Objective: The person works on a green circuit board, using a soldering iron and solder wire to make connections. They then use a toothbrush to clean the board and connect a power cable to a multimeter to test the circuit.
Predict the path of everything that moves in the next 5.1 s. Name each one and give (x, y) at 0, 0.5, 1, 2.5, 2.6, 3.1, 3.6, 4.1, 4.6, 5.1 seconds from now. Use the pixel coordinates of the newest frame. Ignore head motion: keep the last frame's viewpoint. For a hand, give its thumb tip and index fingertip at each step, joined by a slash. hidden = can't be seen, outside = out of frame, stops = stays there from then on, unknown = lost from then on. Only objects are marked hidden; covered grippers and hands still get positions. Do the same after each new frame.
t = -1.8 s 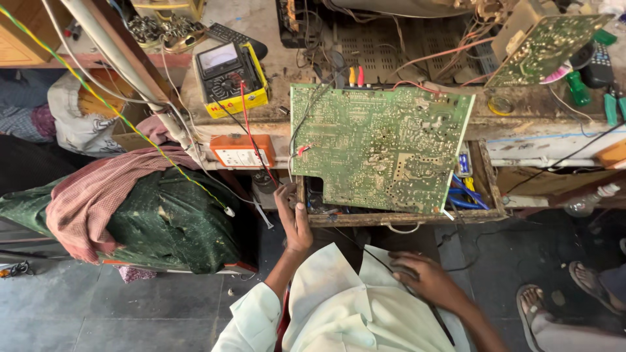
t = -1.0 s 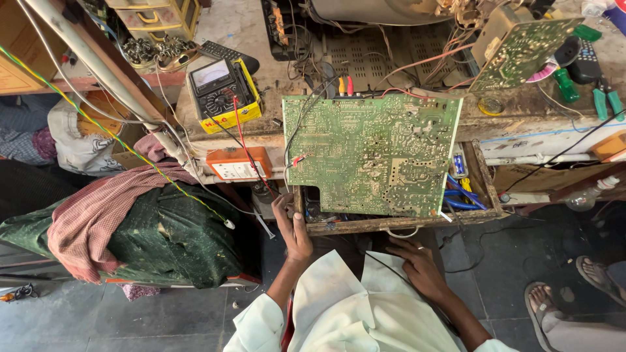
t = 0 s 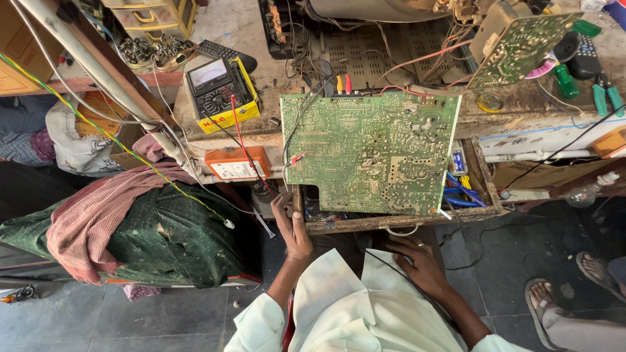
red multimeter lead: (242, 146) (242, 146) (242, 146) (242, 146) (242, 146) (242, 146) (242, 146) (242, 146) (250, 151) (258, 157)
left hand: (296, 213)/(289, 194) (298, 210)/(291, 191) (298, 212)/(291, 193) (298, 213)/(291, 194) (299, 213)/(291, 193) (299, 215)/(291, 196) (305, 213)/(293, 194) (314, 219)/(297, 204) (292, 209)/(288, 202) (299, 184)/(290, 173)
right hand: (389, 254)/(383, 242) (390, 255)/(384, 242) (389, 254)/(384, 243) (390, 255)/(385, 244) (390, 255)/(385, 244) (390, 255)/(384, 244) (394, 258)/(388, 243) (562, 209)/(566, 211) unknown

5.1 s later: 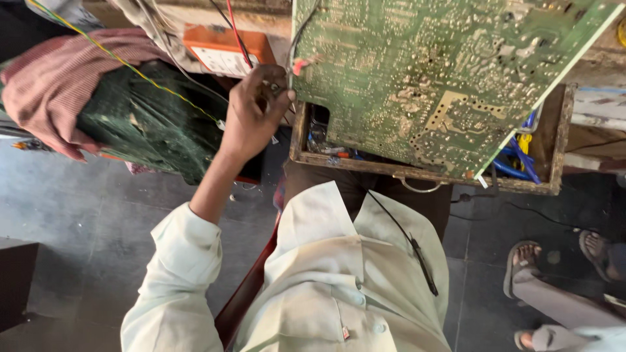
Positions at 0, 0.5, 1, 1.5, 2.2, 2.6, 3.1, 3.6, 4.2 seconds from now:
green solder wire spool: hidden hidden hidden hidden hidden hidden hidden (453, 184) (406, 198)
left hand: (290, 94)/(280, 75) (238, 42)/(229, 41) (279, 74)/(275, 72) (306, 120)/(306, 112) (406, 206)/(415, 198) (418, 202)/(429, 192) (475, 220)/(496, 183) (469, 216)/(480, 166) (430, 214)/(427, 213)

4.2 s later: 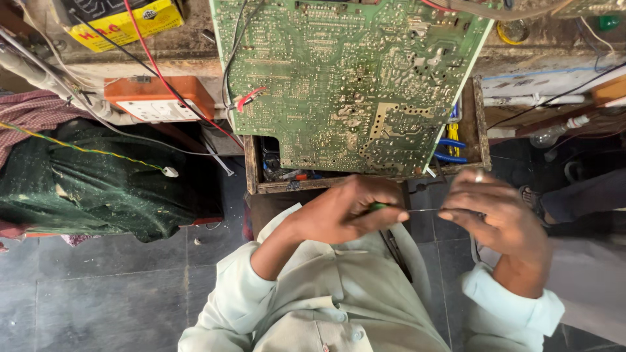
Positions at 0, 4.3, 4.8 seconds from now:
green solder wire spool: (377, 207) (315, 135) (319, 132)
left hand: (401, 217)/(398, 216) (342, 121)/(335, 119) (344, 121)/(328, 122)

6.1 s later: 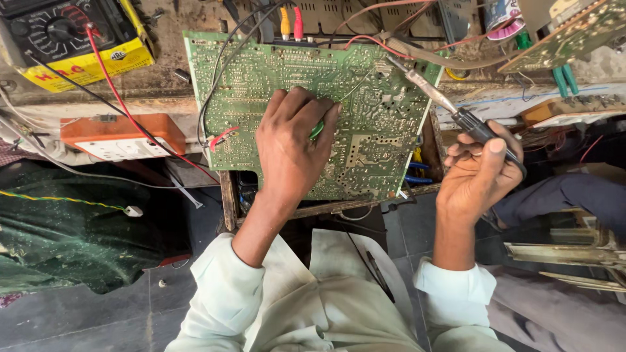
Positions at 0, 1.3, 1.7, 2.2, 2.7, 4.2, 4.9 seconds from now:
green solder wire spool: (317, 129) (320, 127) (317, 128) (312, 132) (313, 123) (325, 117) (327, 118)
black-handled soldering iron: (458, 113) (459, 108) (465, 112) (472, 133) (467, 127) (447, 121) (443, 124)
left hand: (335, 108)/(330, 105) (333, 104)/(326, 106) (332, 105)/(325, 107) (329, 111)/(329, 102) (337, 102)/(333, 97) (343, 92)/(338, 89) (347, 91)/(342, 90)
right hand: (500, 145)/(489, 130) (507, 136)/(478, 126) (506, 143)/(492, 127) (500, 138)/(485, 147) (505, 152)/(498, 131) (463, 156)/(479, 141) (457, 162)/(470, 146)

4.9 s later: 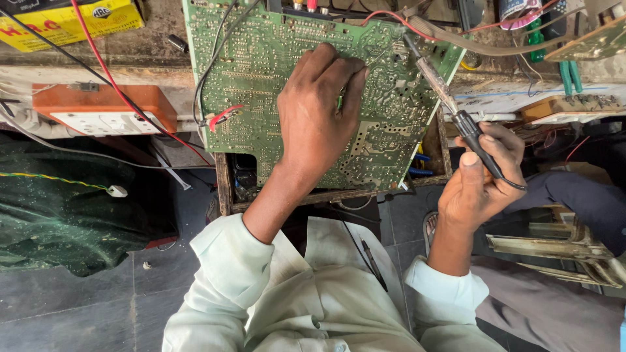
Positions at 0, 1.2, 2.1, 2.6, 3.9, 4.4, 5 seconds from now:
green solder wire spool: (339, 101) (276, 145) (261, 155) (260, 156) (226, 152) (202, 151) (198, 153)
black-handled soldering iron: (458, 114) (451, 122) (449, 122) (453, 120) (440, 119) (440, 116) (446, 115)
left hand: (363, 72)/(358, 70) (303, 115)/(300, 106) (289, 125)/(287, 118) (289, 126)/(286, 119) (252, 119)/(246, 112) (225, 116)/(217, 110) (223, 116)/(213, 113)
right hand: (469, 155)/(484, 139) (458, 159)/(470, 144) (456, 160)/(469, 144) (458, 158)/(471, 143) (445, 160)/(454, 147) (446, 157)/(452, 145) (457, 155)/(463, 140)

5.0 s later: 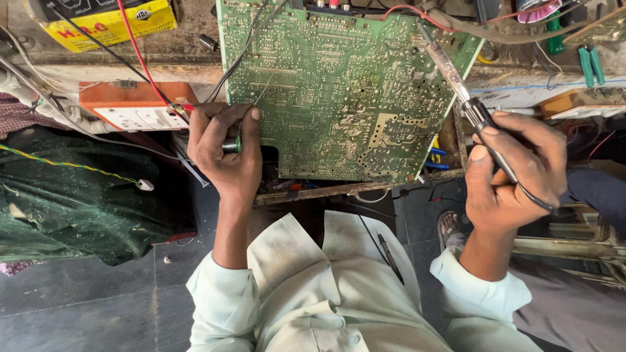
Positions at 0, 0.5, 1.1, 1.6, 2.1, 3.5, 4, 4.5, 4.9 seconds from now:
green solder wire spool: (232, 144) (231, 143) (204, 141) (195, 142) stops
black-handled soldering iron: (471, 105) (486, 107) (451, 129) (379, 122) (348, 130) (340, 132) (343, 135) (339, 134) (335, 135)
left hand: (255, 109)/(246, 106) (252, 110)/(245, 105) (236, 118)/(229, 113) (219, 124)/(216, 122) stops
right hand: (481, 144)/(488, 129) (497, 147)/(513, 130) (484, 167)/(496, 137) (411, 155)/(428, 119) (373, 162)/(392, 133) (364, 157)/(373, 140) (366, 161)/(375, 142) (362, 160)/(371, 142) (359, 163)/(368, 147)

